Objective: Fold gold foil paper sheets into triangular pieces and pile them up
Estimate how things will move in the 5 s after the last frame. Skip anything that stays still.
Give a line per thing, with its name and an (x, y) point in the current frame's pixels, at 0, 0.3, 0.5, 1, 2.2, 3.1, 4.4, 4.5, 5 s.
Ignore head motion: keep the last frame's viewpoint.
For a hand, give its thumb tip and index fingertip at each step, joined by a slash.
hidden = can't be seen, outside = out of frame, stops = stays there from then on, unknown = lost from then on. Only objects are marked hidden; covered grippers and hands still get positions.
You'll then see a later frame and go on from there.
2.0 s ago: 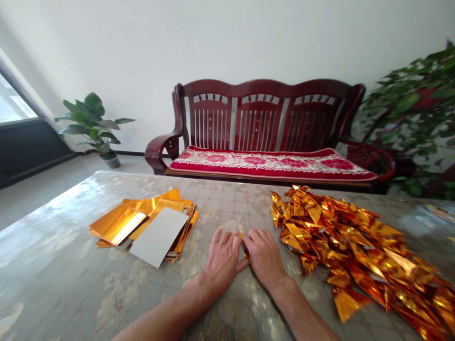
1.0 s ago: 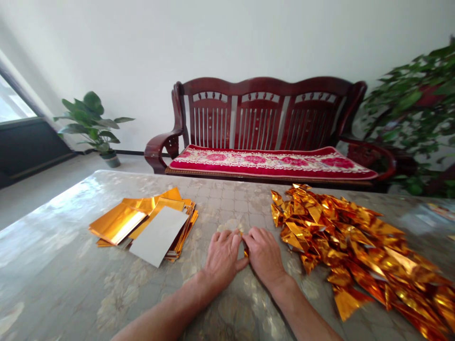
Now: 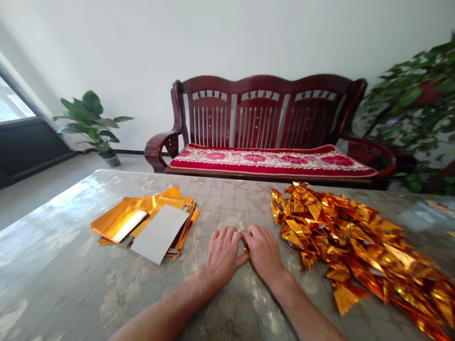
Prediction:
folded gold foil paper: (244, 243) (244, 244) (244, 244) (247, 246) (247, 246) (242, 237) (238, 235) stops
left hand: (245, 251)/(241, 240) (245, 251)/(241, 241) (245, 250)/(242, 239) (246, 252)/(244, 238) (248, 253)/(248, 241) (242, 258)/(244, 256) (237, 255)/(240, 248) stops
right hand: (245, 237)/(242, 237) (245, 236)/(242, 236) (246, 236)/(242, 236) (249, 236)/(241, 236) (261, 240)/(244, 239) (248, 239)/(242, 242) (261, 238)/(249, 233) (261, 238)/(247, 232) (253, 239)/(243, 240)

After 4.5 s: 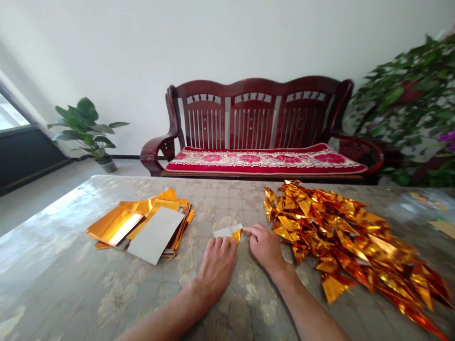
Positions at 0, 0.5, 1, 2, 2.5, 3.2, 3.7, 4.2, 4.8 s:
folded gold foil paper: (232, 233) (231, 233) (232, 233) (231, 235) (231, 238) (231, 239) stops
left hand: (231, 252)/(235, 246) (230, 252)/(234, 246) (231, 251)/(235, 243) (230, 249)/(234, 245) (224, 239)/(224, 225) (224, 238)/(219, 234) (222, 238)/(220, 243) (218, 239)/(218, 243) (222, 238)/(217, 237)
right hand: (255, 235)/(241, 230) (246, 236)/(237, 237) (250, 234)/(240, 233) (239, 232)/(236, 234) (239, 234)/(234, 225) (240, 233)/(237, 232) (238, 234)/(237, 238) (240, 237)/(236, 238) (237, 234)/(239, 233)

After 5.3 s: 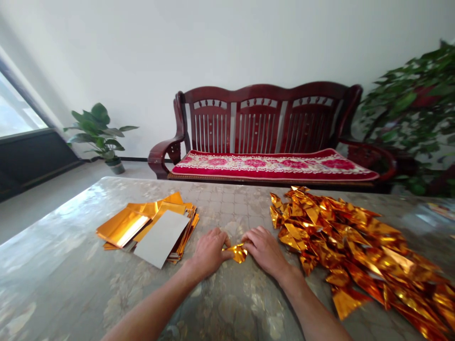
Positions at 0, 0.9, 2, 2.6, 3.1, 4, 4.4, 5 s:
folded gold foil paper: (238, 253) (226, 240) (229, 248) (241, 233) (239, 234) (237, 242) stops
left hand: (231, 253)/(227, 247) (225, 226)/(226, 232) (234, 237)/(242, 241) (232, 233)/(232, 227) (228, 230)/(226, 240) (236, 238)/(237, 243) (231, 237)/(233, 244) (235, 243)/(238, 242)
right hand: (244, 242)/(244, 244) (230, 258)/(226, 246) (244, 236)/(246, 244) (254, 228)/(253, 232) (252, 230)/(252, 236) (242, 237)/(246, 246) (244, 236)/(242, 228) (241, 237)/(239, 237)

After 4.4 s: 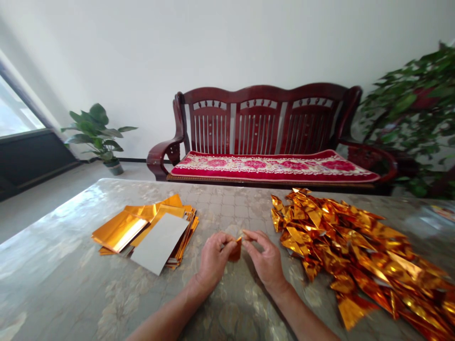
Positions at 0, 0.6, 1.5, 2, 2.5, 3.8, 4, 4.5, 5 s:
folded gold foil paper: (236, 249) (238, 246) (237, 248) (236, 253) (236, 254) (236, 261) (236, 262) (235, 262) (237, 259)
right hand: (245, 240)/(243, 232) (242, 242)/(240, 241) (242, 244)/(241, 250) (243, 241)/(241, 243) (242, 241)/(241, 246) (242, 242)/(241, 244) (243, 243)/(241, 246) (242, 246)/(236, 245) (242, 246)/(233, 238)

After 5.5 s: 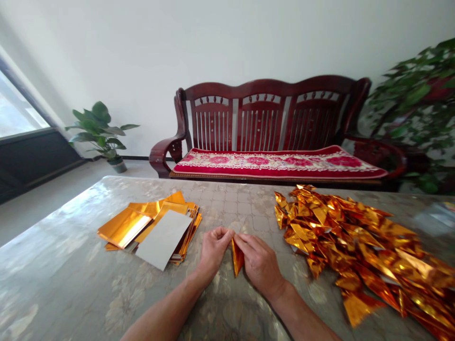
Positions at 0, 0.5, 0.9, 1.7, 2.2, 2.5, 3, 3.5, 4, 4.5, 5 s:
folded gold foil paper: (237, 256) (240, 259) (252, 240) (248, 239) (243, 236) (242, 237) (243, 238) (243, 239) (242, 240) (242, 244) (242, 249)
left hand: (236, 229)/(233, 239) (239, 237)/(239, 244) (242, 239)/(247, 231) (239, 241)/(244, 244) (231, 234)/(230, 230) (232, 235)/(229, 233) (230, 236)/(232, 236) (233, 238)/(237, 240) (232, 237)/(239, 241) (231, 239)/(241, 243) (232, 246)/(237, 247)
right hand: (243, 246)/(231, 237) (239, 241)/(239, 249) (257, 226)/(254, 230) (254, 228)/(254, 235) (250, 232)/(250, 233) (253, 231)/(251, 234) (255, 233)/(254, 230) (256, 236)/(250, 240) (257, 239)/(247, 239) (257, 241)/(244, 241) (258, 245)/(243, 245)

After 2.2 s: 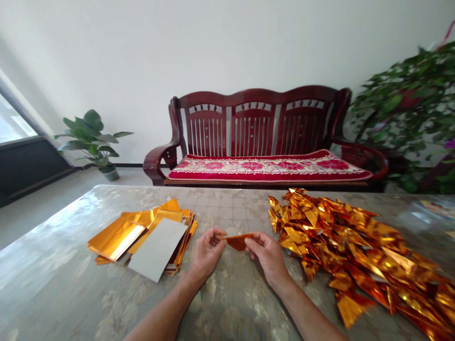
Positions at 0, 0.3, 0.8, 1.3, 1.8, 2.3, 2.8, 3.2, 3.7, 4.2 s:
folded gold foil paper: (238, 242) (238, 242) (239, 243) (239, 245) (238, 246) (238, 250) (238, 255) (232, 261) (224, 264) (223, 264)
left hand: (227, 241)/(225, 236) (227, 241)/(225, 240) (226, 242)/(227, 243) (229, 244)/(233, 247) (227, 243)/(235, 247) (227, 246)/(237, 249) (228, 252)/(233, 253) (223, 259)/(229, 259) (216, 260)/(219, 265) (214, 260)/(219, 264)
right hand: (246, 237)/(246, 238) (249, 237)/(247, 239) (250, 239)/(250, 235) (251, 242)/(246, 245) (253, 244)/(242, 244) (253, 247)/(240, 246) (254, 250)/(239, 251) (247, 255)/(235, 256) (243, 264)/(227, 268) (242, 265)/(222, 265)

